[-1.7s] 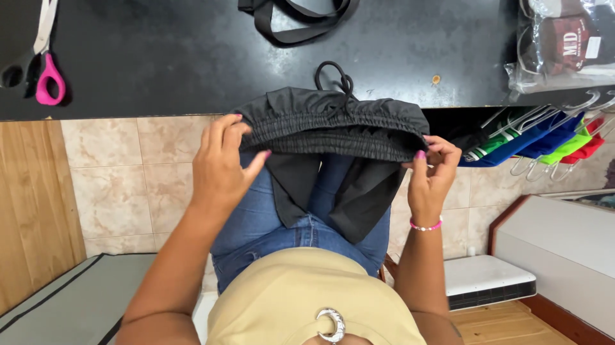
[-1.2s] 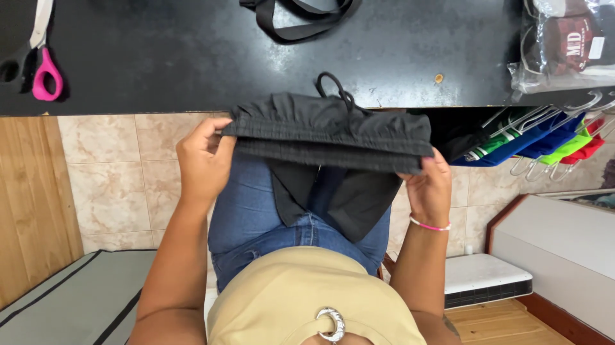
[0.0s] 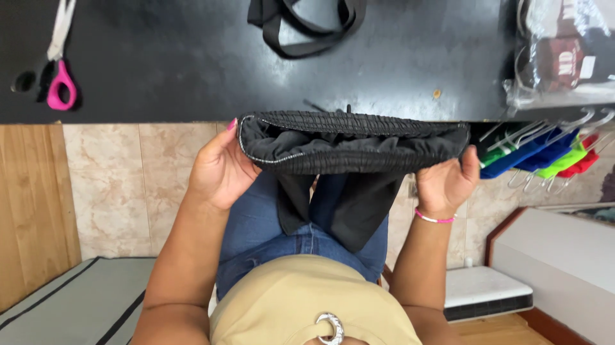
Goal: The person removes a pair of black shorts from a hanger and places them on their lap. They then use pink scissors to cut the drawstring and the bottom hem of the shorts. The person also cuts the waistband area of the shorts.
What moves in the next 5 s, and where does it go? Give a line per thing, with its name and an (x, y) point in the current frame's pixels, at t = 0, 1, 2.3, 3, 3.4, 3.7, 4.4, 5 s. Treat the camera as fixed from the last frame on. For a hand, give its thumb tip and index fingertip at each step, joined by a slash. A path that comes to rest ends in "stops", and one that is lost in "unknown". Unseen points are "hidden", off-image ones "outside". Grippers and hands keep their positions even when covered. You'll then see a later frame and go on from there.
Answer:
black shorts: (348, 158) (339, 106) (337, 115) (341, 118) (342, 120) (345, 119) (346, 116) (338, 117)
pink and black scissors: (53, 61) (53, 61) (66, 69) (223, 127) (249, 119) (256, 107) (273, 100) (155, 90)
left hand: (232, 126)/(253, 121) (294, 91)/(291, 72) (68, 101)/(44, 85) (211, 146)/(181, 147) (229, 143)/(208, 131) (238, 130)/(217, 115) (249, 111)/(236, 103) (166, 120)/(114, 142)
right hand: (472, 149)/(457, 130) (336, 95)/(342, 69) (315, 75)/(312, 82) (314, 82)/(317, 87) (311, 83)/(313, 79) (313, 80)/(313, 74) (305, 69)/(307, 67) outside/(226, 3)

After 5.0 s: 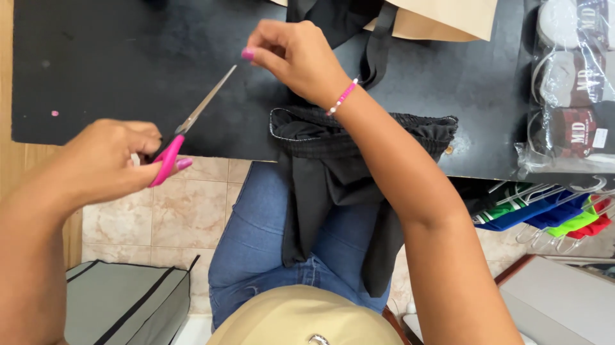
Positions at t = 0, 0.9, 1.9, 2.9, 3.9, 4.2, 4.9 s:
pink and black scissors: (181, 131) (260, 171) (286, 150) (259, 144) (288, 199) (275, 186) (277, 188)
left hand: (187, 162)/(137, 180) (241, 195)/(210, 187) (261, 163)/(241, 150) (245, 162)/(192, 161) (283, 226)/(265, 255) (271, 205)/(255, 235) (276, 209)/(261, 236)
right hand: (248, 55)/(257, 61) (331, 142)/(329, 137) (334, 135)/(333, 130) (328, 83)/(331, 87) (339, 159)/(346, 133) (339, 149)/(342, 141) (343, 159)/(348, 139)

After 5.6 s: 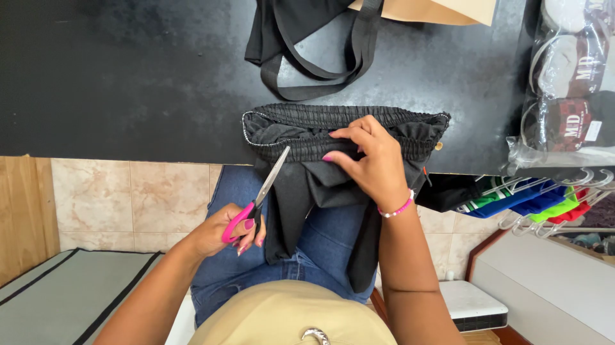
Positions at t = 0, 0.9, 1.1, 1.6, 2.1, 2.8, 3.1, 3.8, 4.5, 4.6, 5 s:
black shorts: (338, 171) (337, 170) (338, 170) (338, 171) (340, 174) (341, 178) (340, 178) (352, 174) (344, 173) stops
pink and black scissors: (258, 203) (257, 203) (258, 205) (256, 207) (271, 219) (303, 189) (297, 195) (210, 238) (145, 107) (134, 102) (132, 99)
left hand: (259, 221)/(244, 250) (260, 221)/(246, 250) (261, 221)/(247, 250) (261, 224)/(246, 253) (267, 235)/(261, 269) (292, 191)/(293, 235) (288, 197)/(283, 239) (236, 286)/(259, 278) (145, 127)/(116, 123) (131, 122)/(103, 117) (115, 123)/(92, 110)
right hand: (326, 153)/(332, 135) (334, 132)/(331, 129) (322, 142)/(323, 135) (349, 131)/(345, 125) (325, 141)/(325, 137) (331, 139)/(334, 136) (329, 133)/(334, 131) (207, 111)/(225, 113) (426, 166)/(450, 153) (422, 167)/(451, 149) (432, 153)/(459, 121)

